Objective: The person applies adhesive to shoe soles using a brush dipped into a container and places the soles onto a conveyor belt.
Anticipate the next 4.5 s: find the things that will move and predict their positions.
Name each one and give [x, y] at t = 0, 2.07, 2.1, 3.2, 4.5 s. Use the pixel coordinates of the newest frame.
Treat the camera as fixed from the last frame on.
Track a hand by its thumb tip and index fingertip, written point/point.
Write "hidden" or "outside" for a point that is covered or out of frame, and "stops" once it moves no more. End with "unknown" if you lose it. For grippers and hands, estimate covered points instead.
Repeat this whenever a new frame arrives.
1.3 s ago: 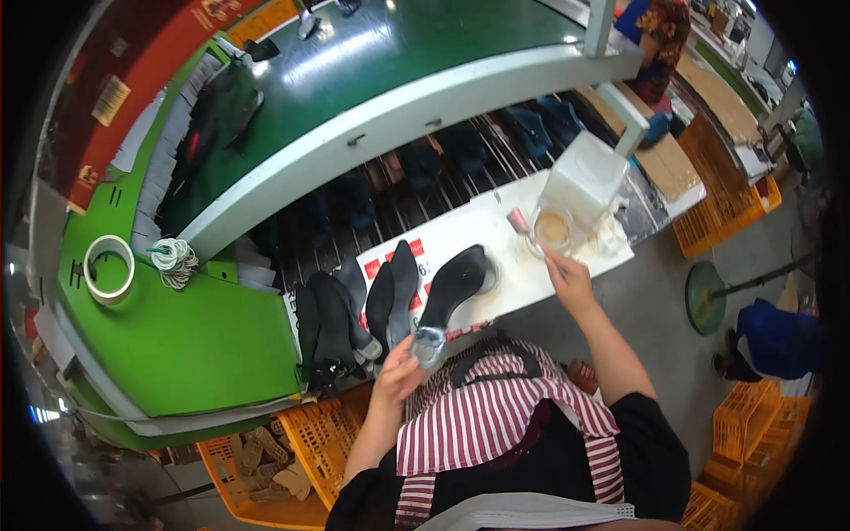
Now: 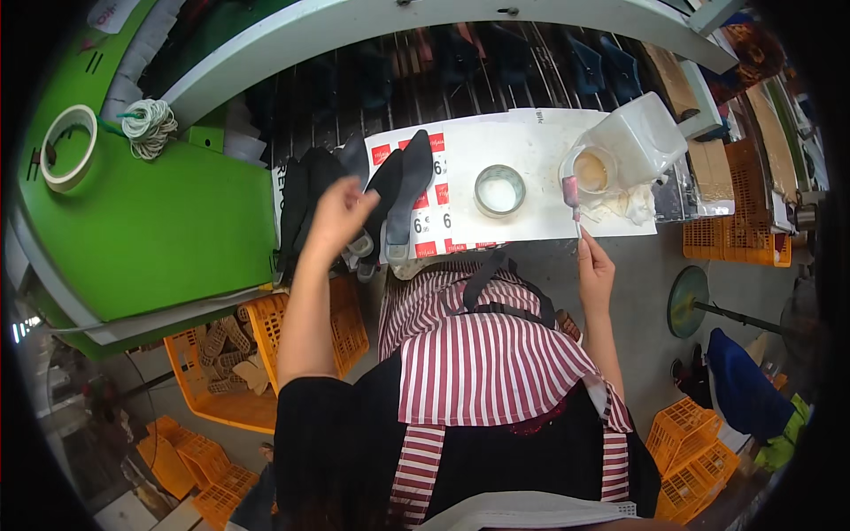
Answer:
pink glue brush: [574, 206] [591, 196] [591, 196] [525, 194] [521, 189]
black pointed shoe sole: [410, 190] [492, 209] [492, 209] [480, 212] hidden
left hand: [377, 199]/[360, 183] [456, 275]/[471, 240] [456, 276]/[471, 240] [435, 268]/[440, 238] unknown
right hand: [581, 243]/[580, 227] [601, 220]/[601, 212] [601, 221]/[601, 213] [544, 231]/[542, 216] [546, 216]/[542, 204]

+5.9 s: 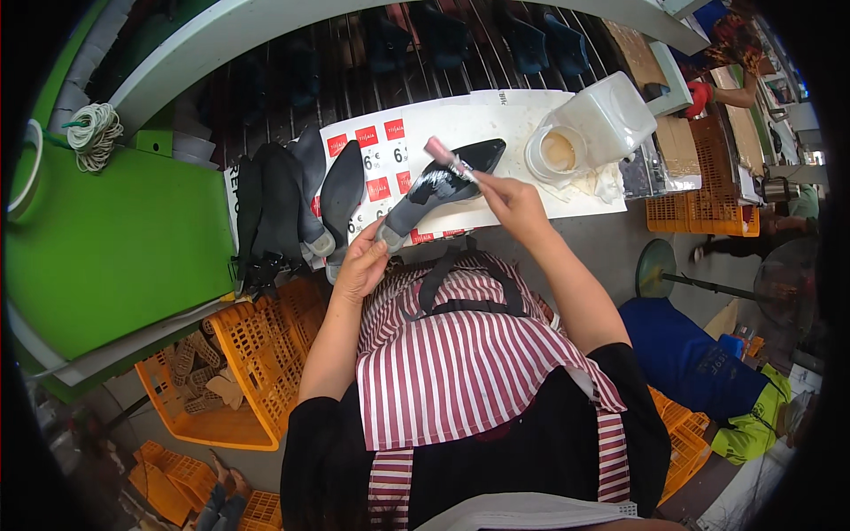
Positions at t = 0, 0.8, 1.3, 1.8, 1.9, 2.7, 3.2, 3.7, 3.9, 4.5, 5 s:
pink glue brush: [454, 163] [428, 213] [436, 238] [454, 200] [448, 232] [473, 212] [523, 175] [531, 165] [538, 186] [541, 202] [552, 188]
black pointed shoe sole: [436, 186] [438, 186] [438, 186] [438, 183] [438, 184] [452, 198] [456, 195] [441, 197] [405, 157] outside hidden
left hand: [384, 242]/[389, 215] [383, 244]/[393, 217] [381, 241]/[391, 215] [377, 238]/[390, 216] [377, 237]/[391, 216] [423, 271]/[427, 235] [419, 270]/[420, 235] [390, 268]/[400, 228] [335, 279]/[355, 202] outside outside
right hand: [481, 196]/[475, 181] [464, 234]/[452, 219] [477, 246]/[465, 233] [486, 227]/[476, 213] [487, 240]/[477, 228] [499, 242]/[498, 226] [529, 209]/[528, 195] [545, 200]/[544, 186] [552, 224]/[551, 210] [549, 243]/[550, 227] [557, 228]/[556, 215]

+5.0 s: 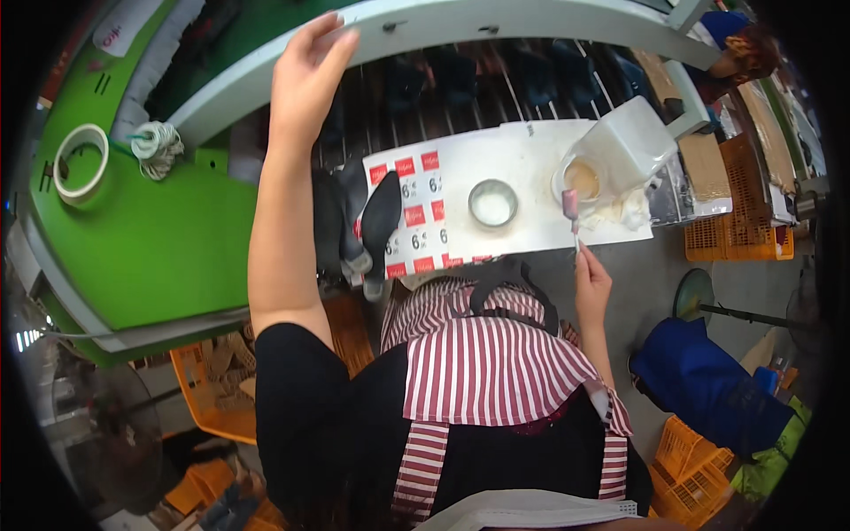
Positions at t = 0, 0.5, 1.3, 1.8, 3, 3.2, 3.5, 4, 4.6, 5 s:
pink glue brush: [574, 219] [552, 215] [587, 198] [585, 196] [519, 205] [486, 240] [488, 235] [522, 190] [497, 202] [481, 208]
black pointed shoe sole: [380, 223] [381, 234] [387, 232] [413, 225] [468, 230] [471, 229] [468, 230] stops
left hand: [353, 40]/[330, 23] [390, 294]/[368, 284] [386, 290]/[384, 272] [378, 282]/[393, 252] [430, 289]/[437, 261] [432, 288]/[438, 260] [429, 286]/[437, 261] [425, 283]/[433, 259] [422, 279]/[428, 254] [420, 278]/[427, 253]
right hand: [579, 257]/[579, 245] [563, 250]/[561, 237] [598, 223]/[599, 212] [597, 218]/[596, 213] [537, 239]/[534, 226] [520, 257]/[513, 243] [527, 247]/[522, 235] [542, 214]/[540, 205] [526, 223]/[520, 213] [514, 229]/[506, 217]

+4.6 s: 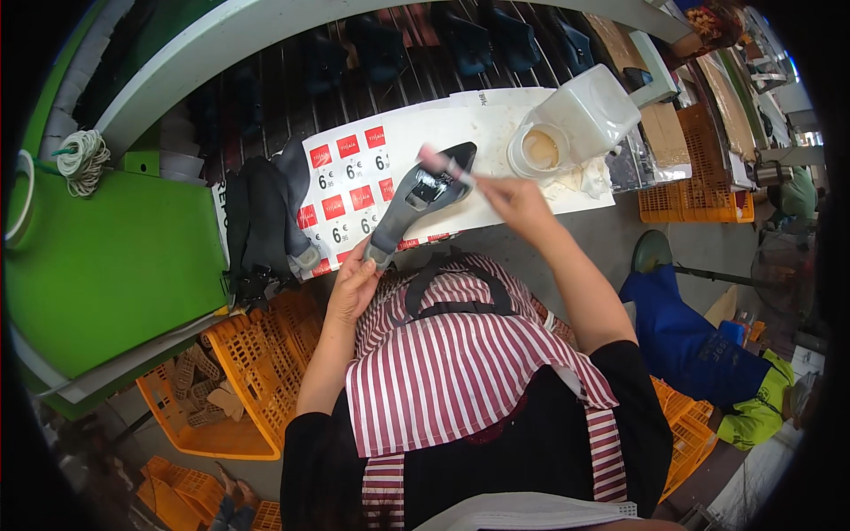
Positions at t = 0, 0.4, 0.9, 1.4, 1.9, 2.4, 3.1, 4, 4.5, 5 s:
pink glue brush: [452, 170] [435, 178] [419, 223] [413, 199] [413, 200] [417, 242] [425, 254] [483, 212] [487, 195] [480, 170]
black pointed shoe sole: [417, 199] [414, 199] [417, 198] [415, 199] [412, 203] [411, 200] [411, 200] [428, 204] stops
left hand: [373, 260]/[378, 231] [371, 260]/[377, 230] [371, 261]/[379, 231] [369, 263]/[379, 231] [368, 264]/[379, 233] [365, 261]/[377, 232] [360, 258]/[374, 232] [397, 279]/[405, 248] [408, 282]/[412, 251] [398, 278]/[405, 249]
right hand: [485, 192]/[477, 181] [472, 199]/[462, 186] [460, 225]/[448, 212] [451, 223]/[440, 212] [453, 223]/[441, 208] [461, 253]/[449, 241] [468, 261]/[454, 249] [499, 250]/[495, 232] [506, 230]/[503, 213] [504, 199]/[501, 186]

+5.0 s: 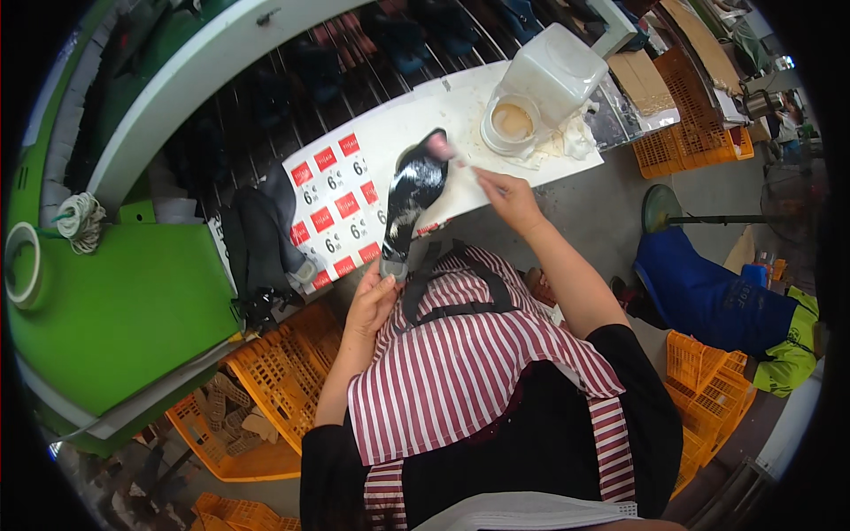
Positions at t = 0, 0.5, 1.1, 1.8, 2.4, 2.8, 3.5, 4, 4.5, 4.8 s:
pink glue brush: [454, 158] [492, 173] [504, 177] [533, 137] hidden hidden hidden [535, 136] stops
black pointed shoe sole: [412, 196] [338, 134] outside outside hidden hidden hidden hidden hidden hidden
dark grey pointed shoe sole: [283, 223] [283, 223] [283, 223] [283, 223] [283, 223] [283, 223] [270, 221] [288, 227] [320, 193] [320, 202]
black pointed shoe sole: [259, 243] [259, 243] [259, 243] [259, 243] [259, 243] [259, 243] [259, 243] [260, 236] [237, 246] [241, 233]
left hand: [392, 278]/[395, 250] [295, 275]/[305, 196] outside [350, 281]/[361, 264] [459, 361]/[452, 361] [421, 342]/[420, 344] [369, 330]/[370, 330] [293, 253]/[266, 248] [237, 267]/[235, 254] [248, 259]/[246, 241]
right hand: [483, 181]/[479, 169] [513, 204]/[509, 190] [521, 213]/[517, 200] [547, 158]/[549, 151] [437, 165]/[413, 149] [329, 215]/[331, 216] [288, 271]/[302, 272] [315, 252]/[313, 240] [342, 218]/[334, 215] [351, 237]/[344, 229]

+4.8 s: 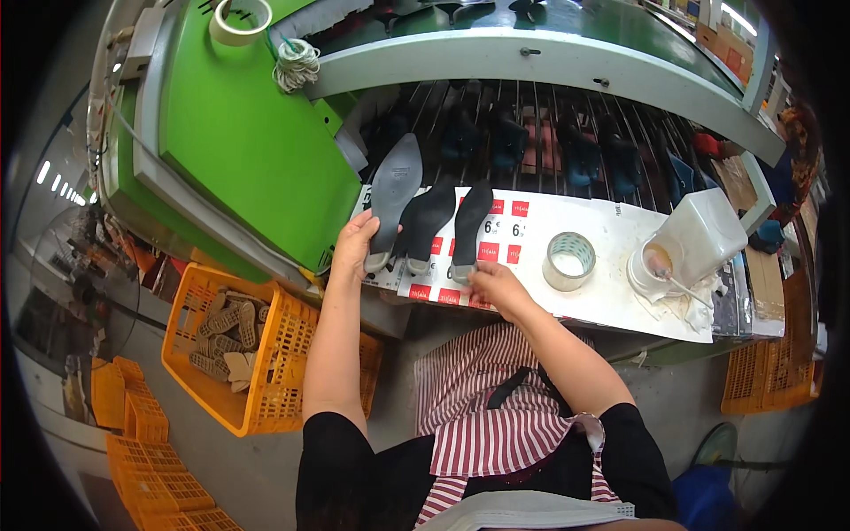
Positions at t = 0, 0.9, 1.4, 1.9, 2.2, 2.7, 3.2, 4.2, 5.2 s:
pink glue brush: [672, 280] [665, 277] [670, 266] [670, 266] [670, 266] [661, 275] [661, 282] [645, 262] [576, 266]
dark grey pointed shoe sole: [469, 228] [489, 214] [489, 214] [489, 214] [489, 214] [470, 220] [460, 212] [552, 265] [539, 268]
black pointed shoe sole: [390, 196] [421, 212] [439, 203] stops
left hand: [379, 218]/[388, 207] [450, 252]/[431, 243] [508, 459]/[531, 439] [482, 453]/[471, 466] [486, 253]/[474, 229] [475, 259]/[454, 255] [441, 238]/[448, 236] [502, 326]/[520, 294] [481, 319]/[503, 295]
right hand: [471, 276]/[468, 269] [675, 286]/[685, 278] [634, 380]/[642, 340] [628, 454]/[624, 452] [671, 315]/[676, 289] [670, 291]/[674, 289] [670, 300]/[671, 303] [658, 298]/[657, 283] [606, 293]/[598, 276]

